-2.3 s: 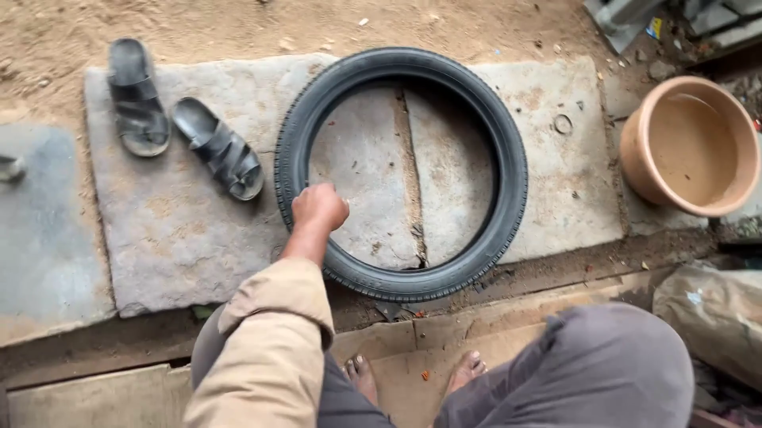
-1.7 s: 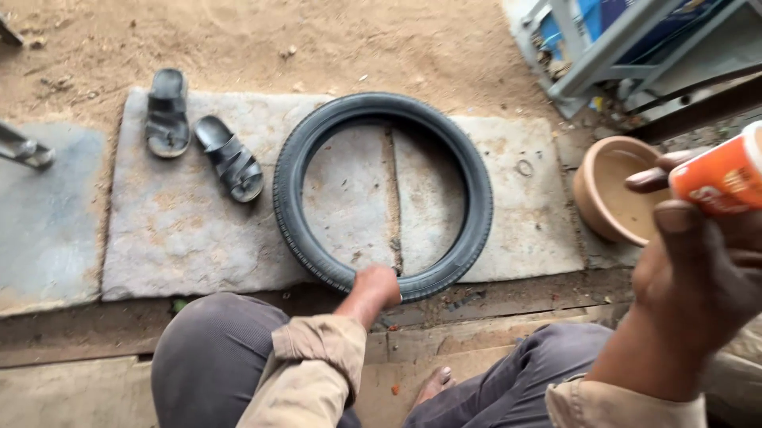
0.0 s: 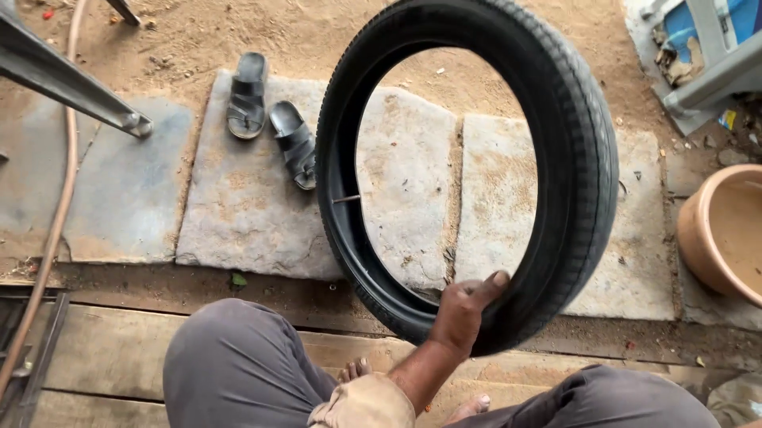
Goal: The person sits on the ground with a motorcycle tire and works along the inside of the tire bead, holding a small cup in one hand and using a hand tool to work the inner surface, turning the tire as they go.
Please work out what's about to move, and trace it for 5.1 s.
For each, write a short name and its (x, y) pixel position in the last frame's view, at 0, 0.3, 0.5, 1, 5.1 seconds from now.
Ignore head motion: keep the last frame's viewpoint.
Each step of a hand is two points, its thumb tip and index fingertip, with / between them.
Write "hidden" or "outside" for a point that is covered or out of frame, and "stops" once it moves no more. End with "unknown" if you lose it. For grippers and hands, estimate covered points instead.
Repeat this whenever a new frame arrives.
black motorcycle tire: (548, 83) (525, 83) (492, 80) (388, 102) (487, 136)
left hand: (503, 279)/(476, 313) (488, 281)/(491, 312) (479, 267)/(484, 295) (452, 250)/(444, 250) (563, 175)/(481, 100)

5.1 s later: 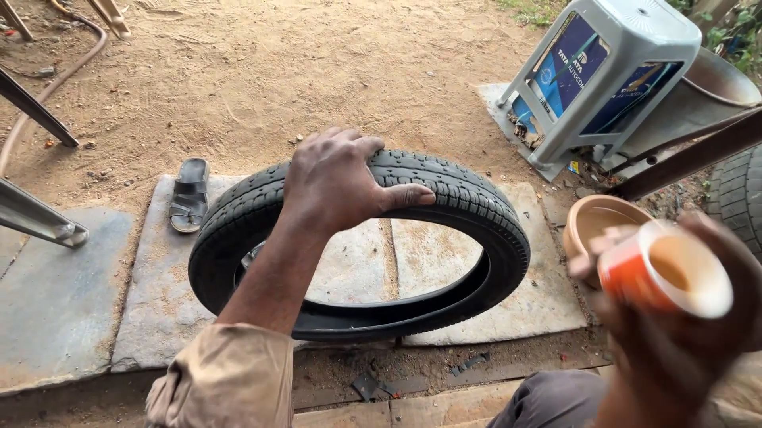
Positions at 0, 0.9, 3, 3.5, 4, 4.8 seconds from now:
black motorcycle tire: (381, 188) (373, 189) (393, 180) (387, 170) (389, 175) (414, 179)
small orange paper cup: (661, 270) (477, 110) hidden hidden hidden (525, 104)
left hand: (430, 202)/(374, 168) (429, 184)/(382, 149) (398, 153)/(340, 150) (377, 152)/(326, 150) (380, 153)/(333, 146) (408, 159)/(356, 162)
right hand: (695, 255)/outside (451, 125)/(497, 86) unknown

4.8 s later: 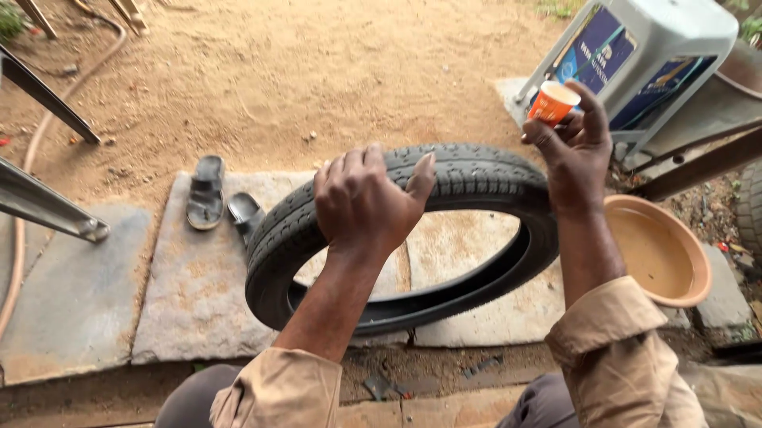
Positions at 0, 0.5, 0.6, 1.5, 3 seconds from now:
black motorcycle tire: (435, 181) (419, 178) (417, 178) (448, 185) (383, 180)
small orange paper cup: (552, 105) (533, 104) (531, 105) (560, 125) (503, 103)
left hand: (430, 161)/(375, 161) (405, 163)/(353, 152) (403, 162)/(352, 151) (443, 164)/(386, 147) (367, 158)/(326, 151)
right hand: (528, 126)/(566, 83) (509, 130)/(548, 81) (507, 131)/(545, 82) (537, 146)/(575, 106) (481, 127)/(518, 79)

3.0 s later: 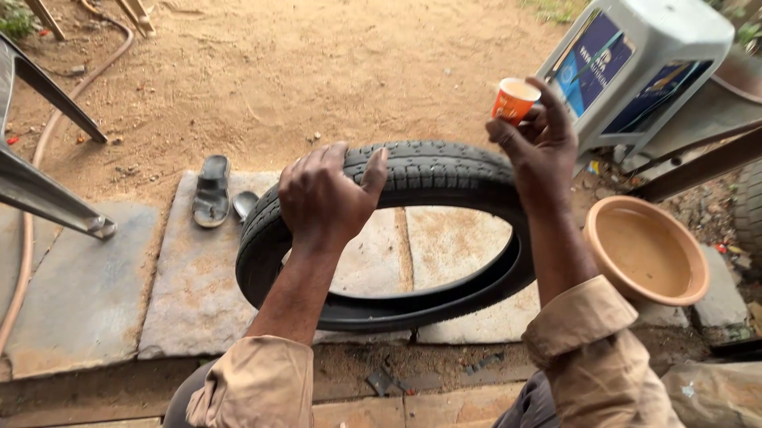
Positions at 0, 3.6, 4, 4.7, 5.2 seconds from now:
black motorcycle tire: (399, 176) (419, 159) (389, 179) (376, 209) (416, 187)
small orange paper cup: (514, 101) hidden (602, 226) (532, 194) (578, 186)
left hand: (384, 154)/(344, 149) (403, 135)/(360, 136) (354, 156)/(316, 150) (307, 210)/(292, 196) (379, 168)/(337, 161)
right hand: (493, 125)/(530, 78) outside (565, 252)/(628, 198) (519, 217)/(558, 179) (550, 206)/(596, 168)

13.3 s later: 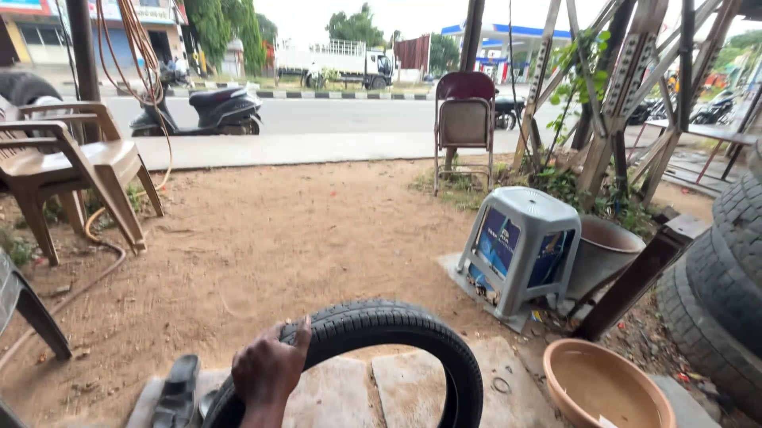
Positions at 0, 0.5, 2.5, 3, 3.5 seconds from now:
black motorcycle tire: (363, 325) (365, 342) hidden (355, 356) (331, 366)
left hand: (307, 322)/(278, 324) (307, 339)/(280, 346) unknown

